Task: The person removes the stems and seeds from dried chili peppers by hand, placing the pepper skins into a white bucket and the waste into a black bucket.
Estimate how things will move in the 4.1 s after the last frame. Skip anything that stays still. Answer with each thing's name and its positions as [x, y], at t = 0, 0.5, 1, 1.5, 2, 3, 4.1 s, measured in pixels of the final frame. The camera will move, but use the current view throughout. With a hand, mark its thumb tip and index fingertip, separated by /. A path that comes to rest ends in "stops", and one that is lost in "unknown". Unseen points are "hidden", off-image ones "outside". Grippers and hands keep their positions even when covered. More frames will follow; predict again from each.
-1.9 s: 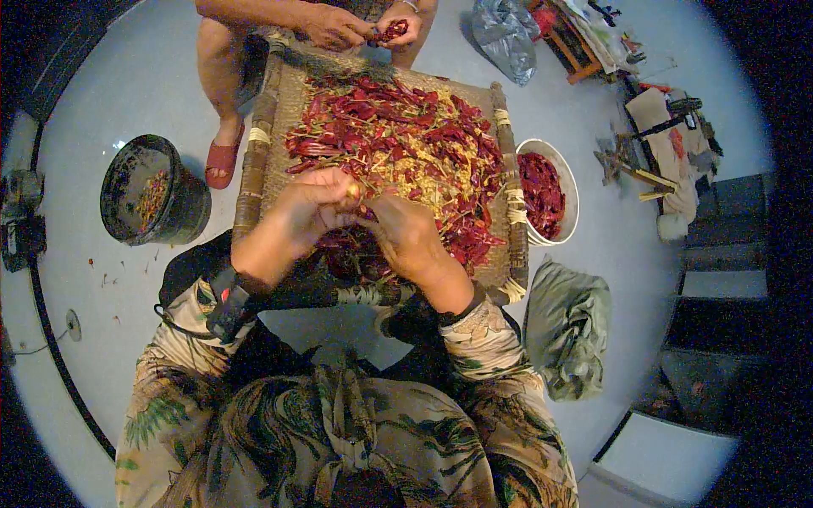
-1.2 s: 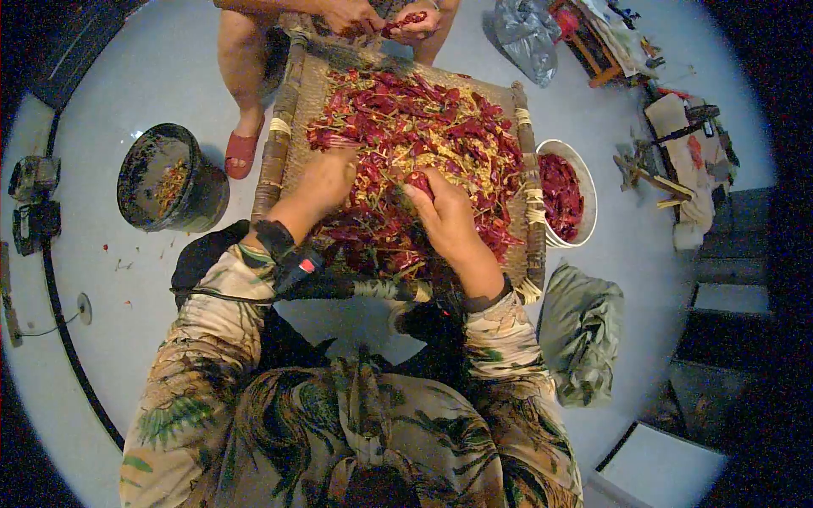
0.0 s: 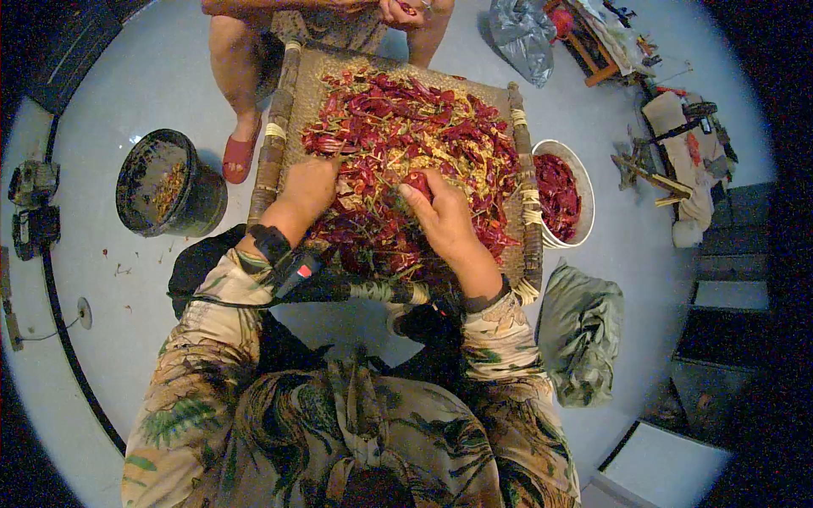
bunch of dried red chili peppers: [417, 184] [426, 177] [416, 191] [414, 193] [413, 201] [432, 192] hidden
bunch of chili stems: hidden [365, 176] [362, 175] [359, 179] [362, 176] [336, 131] [342, 155]
left hand: [334, 176]/[330, 170] [391, 182]/[398, 170] [389, 186]/[389, 178] [385, 184]/[378, 181] [384, 177]/[377, 181] [325, 123]/[329, 124] [339, 141]/[349, 140]
right hand: [407, 189]/[420, 184] [408, 181]/[406, 173] [395, 197]/[397, 189] [387, 196]/[395, 184] [393, 204]/[397, 190] [419, 192]/[422, 173] [425, 162]/[434, 135]

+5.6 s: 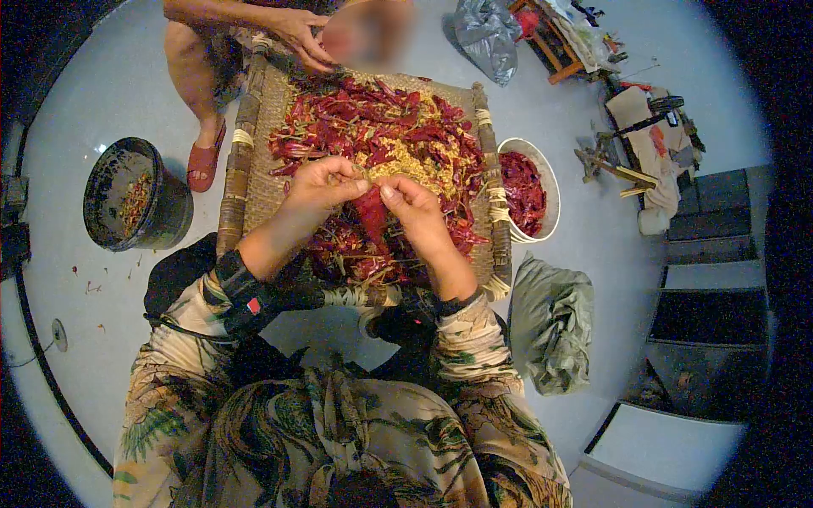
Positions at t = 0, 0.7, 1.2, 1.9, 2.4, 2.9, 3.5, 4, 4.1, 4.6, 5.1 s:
bunch of chili stems: [335, 178] [340, 181] [345, 187] [352, 195] [322, 163] [314, 171] [330, 181] [340, 188] stops
broad dried red chili pepper: [371, 211] [372, 196] [367, 199] [359, 206] [396, 184] [423, 191] [455, 201] [453, 185] [454, 185] [379, 207] [398, 203]
long dried red chili pepper: hidden hidden hidden hidden hidden [374, 164] [417, 180] [392, 177] [386, 178] [368, 199] [380, 230]
left hand: [364, 183]/[361, 182] [368, 186]/[366, 183] [362, 190]/[355, 187] [348, 179]/[347, 188] [319, 144]/[324, 146] [317, 154]/[324, 153] [361, 183]/[353, 179] [361, 194]/[352, 193] [357, 190]/[349, 188] [361, 201]/[356, 193] [376, 198]/[376, 187]
right hand: [380, 189]/[378, 181] [368, 205]/[375, 183] [369, 210]/[377, 206] [364, 217]/[367, 204] [390, 191]/[395, 181] [385, 175]/[378, 151] [455, 178]/[454, 171] [437, 179]/[439, 171] [438, 183]/[451, 166] [379, 217]/[377, 192] [377, 209]/[374, 203]

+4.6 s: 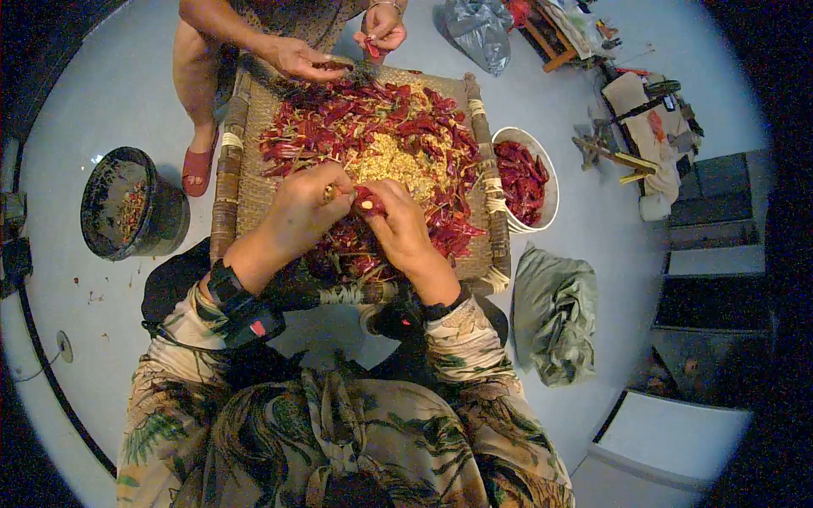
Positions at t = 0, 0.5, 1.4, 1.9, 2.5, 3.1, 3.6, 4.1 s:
bunch of chili stems: [329, 192] [330, 186] [328, 187] [333, 201] [334, 191] [168, 166] hidden hidden
broad dried red chili pepper: [368, 203] [387, 198] [375, 216] [380, 201] [369, 220] [371, 208] [373, 195] [394, 186]
long dried red chili pepper: [357, 196] [370, 226] [355, 207] [372, 245] [358, 243] [344, 225] [353, 222] [381, 227]
left hand: [349, 198]/[343, 190] [363, 194]/[363, 183] [344, 186]/[341, 194] [354, 191]/[348, 191] [332, 175]/[330, 182] [156, 157]/[165, 150] [93, 188]/[104, 190] [269, 171]/[275, 154]
right hand: [369, 213]/[366, 187] [366, 205]/[363, 199] [365, 223]/[363, 203] [361, 208]/[351, 202] [350, 231]/[344, 228] [350, 219]/[346, 201] [360, 195]/[358, 189] [381, 182]/[379, 185]

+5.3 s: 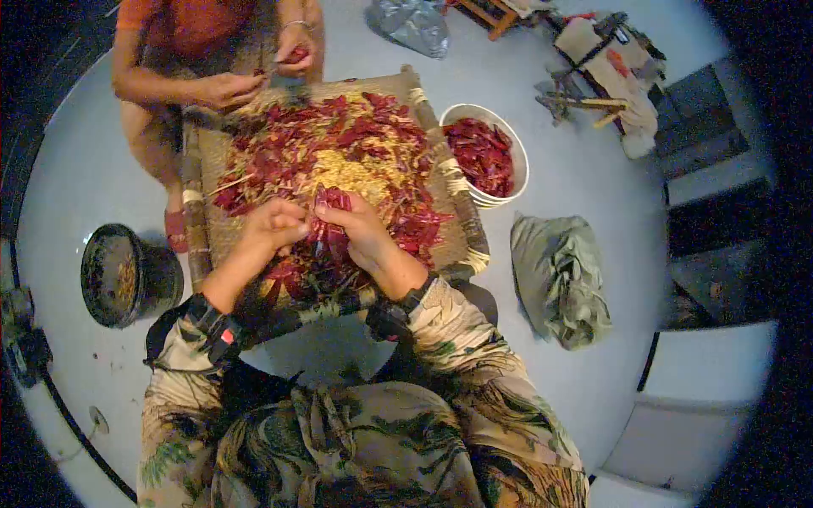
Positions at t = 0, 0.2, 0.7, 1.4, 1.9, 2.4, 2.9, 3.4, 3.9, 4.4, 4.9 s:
broad dried red chili pepper: [335, 216] [396, 176] hidden hidden hidden hidden hidden hidden hidden hidden hidden
long dried red chili pepper: [320, 232] [389, 201] hidden hidden hidden hidden hidden hidden hidden hidden hidden
glossy dried red chili pepper: hidden hidden hidden [292, 236] [289, 217] [355, 196] [348, 219] [330, 230] [371, 196] [396, 187] [368, 198]
slim dried red chili pepper: hidden hidden hidden hidden hidden hidden [320, 231] [306, 210] hidden hidden hidden
left hand: [307, 227]/[302, 221] [297, 226]/[293, 220] [267, 235]/[261, 228] [285, 245]/[289, 236] [293, 227]/[290, 215] [287, 241]/[277, 234] [311, 238]/[305, 236] [299, 216]/[301, 221] [335, 282]/[326, 250] [305, 236]/[310, 216] [281, 197]/[281, 181]
right hand: [319, 208]/[316, 202] [403, 153]/[393, 155] [447, 140]/[434, 137] [337, 188]/[329, 187] [291, 234]/[289, 196] [358, 174]/[353, 166] [337, 185]/[336, 186] [314, 196]/[313, 206] [375, 167]/[369, 166] [405, 154]/[400, 153] [362, 177]/[360, 172]

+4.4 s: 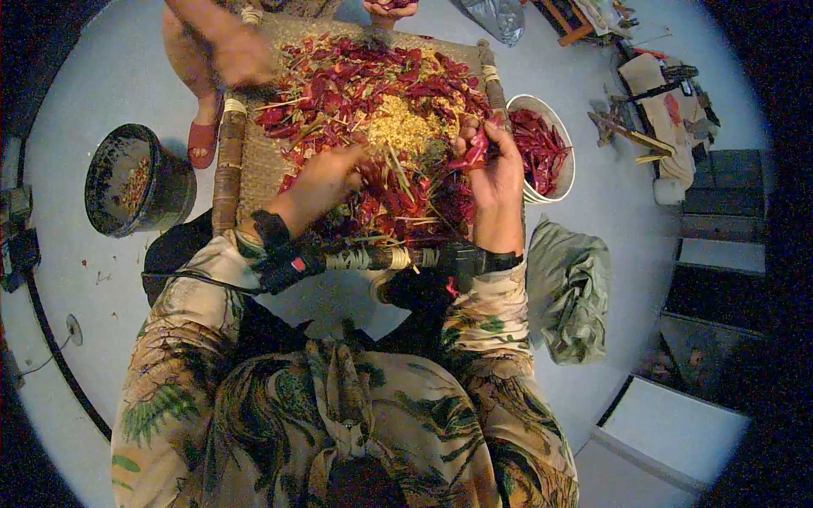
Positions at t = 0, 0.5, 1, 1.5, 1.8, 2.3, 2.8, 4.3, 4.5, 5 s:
glossy dried red chili pepper: [471, 154] [443, 155] [414, 138] [421, 145] [414, 141] [413, 144] [409, 166] [395, 150] [412, 144] [413, 140]
curved dark red chili pepper: hidden [359, 141] [360, 136] [394, 135] [389, 136] [384, 147] [390, 145] hidden hidden hidden
pointed dried red chili pepper: hidden hidden hidden hidden hidden hidden hidden [375, 133] [392, 131] [391, 132]
left hand: [354, 176]/[367, 157] [348, 127]/[348, 111] [357, 129]/[357, 108] [362, 128]/[359, 118] [369, 145]/[359, 145] [370, 150]/[358, 145] [376, 143]/[368, 148] [369, 133]/[363, 138] [382, 151]/[367, 149] [371, 145]/[361, 141]
right hand: [491, 124]/[485, 121] [444, 132]/[441, 126] [392, 144]/[396, 140] [393, 139]/[396, 144] [391, 141]/[395, 139] [387, 141]/[386, 138] [402, 135]/[394, 137] [375, 150]/[374, 153] [394, 138]/[389, 145] [395, 136]/[390, 141]

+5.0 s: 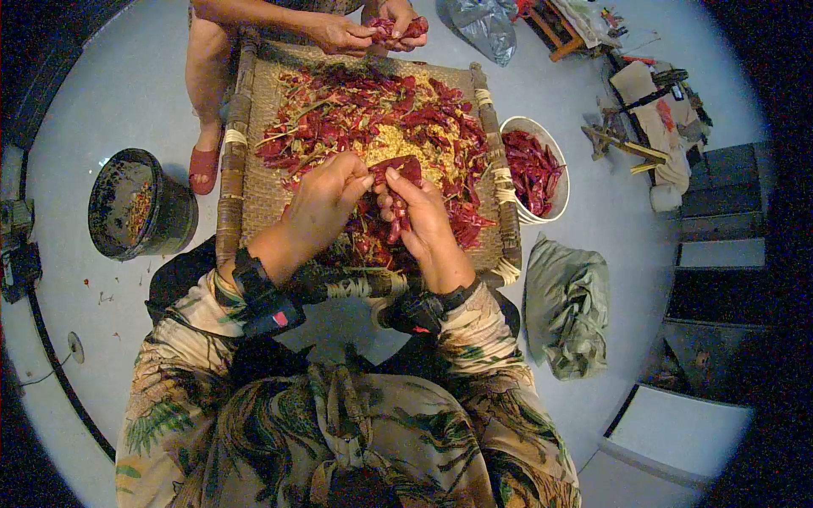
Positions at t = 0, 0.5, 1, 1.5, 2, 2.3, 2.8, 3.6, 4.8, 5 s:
glossy dried red chili pepper: [408, 174] [407, 175] [411, 176] [415, 179] [436, 176] [391, 195] [392, 196] [392, 204] [415, 203] [416, 199]
pointed dried red chili pepper: [386, 168] [387, 168] [394, 168] [395, 173] [371, 157] [373, 179] [376, 183] [374, 197] [384, 204] [384, 192]
left hand: [367, 182]/[357, 178] [365, 182]/[361, 180] [371, 184]/[363, 189] [378, 183]/[372, 186] [353, 167]/[348, 171] [361, 177]/[356, 181] [365, 186]/[353, 181] [360, 199]/[353, 195] [362, 195]/[364, 199] [360, 183]/[358, 185]
right hand: [390, 171]/[386, 175] [389, 173]/[384, 178] [388, 173]/[387, 179] [400, 173]/[399, 177] [405, 172]/[417, 155] [377, 206]/[379, 172] [389, 204]/[383, 179] [393, 213]/[380, 185] [392, 209]/[385, 198] [391, 202]/[388, 189]

